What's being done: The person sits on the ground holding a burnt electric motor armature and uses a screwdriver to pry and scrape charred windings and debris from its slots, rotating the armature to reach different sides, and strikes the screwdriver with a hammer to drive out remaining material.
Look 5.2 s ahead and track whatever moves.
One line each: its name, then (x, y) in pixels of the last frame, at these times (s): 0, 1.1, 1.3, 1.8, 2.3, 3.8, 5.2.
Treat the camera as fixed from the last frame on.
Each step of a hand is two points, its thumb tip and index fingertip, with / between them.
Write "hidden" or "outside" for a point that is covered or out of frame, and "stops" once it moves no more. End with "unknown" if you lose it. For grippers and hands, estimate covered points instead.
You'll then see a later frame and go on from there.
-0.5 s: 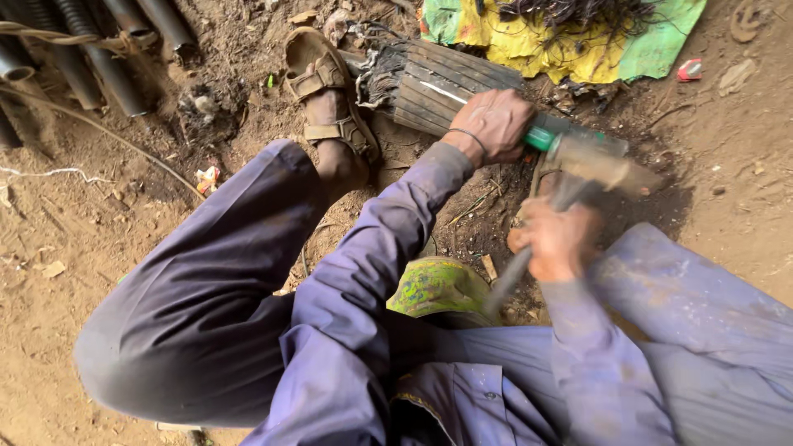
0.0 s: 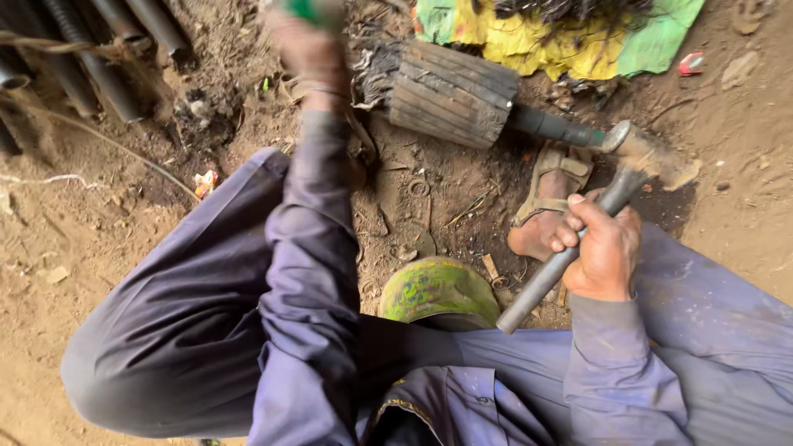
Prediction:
green-handled screwdriver: (304, 10) (518, 119) (496, 120) (497, 117) (486, 116) hidden outside
metal-handled hammer: (597, 221) (663, 228) (640, 216) (645, 237) (561, 202) (557, 179) (483, 86)
left hand: outside (547, 140)/(548, 121) (517, 135)/(518, 114) (526, 131)/(519, 116) (506, 129)/(521, 114) outside/(424, 16) outside
right hand: (578, 202)/(591, 205) (666, 203)/(673, 209) (634, 194)/(645, 198) (611, 210)/(620, 220) (531, 197)/(545, 197) (536, 176)/(541, 172) (473, 92)/(500, 78)

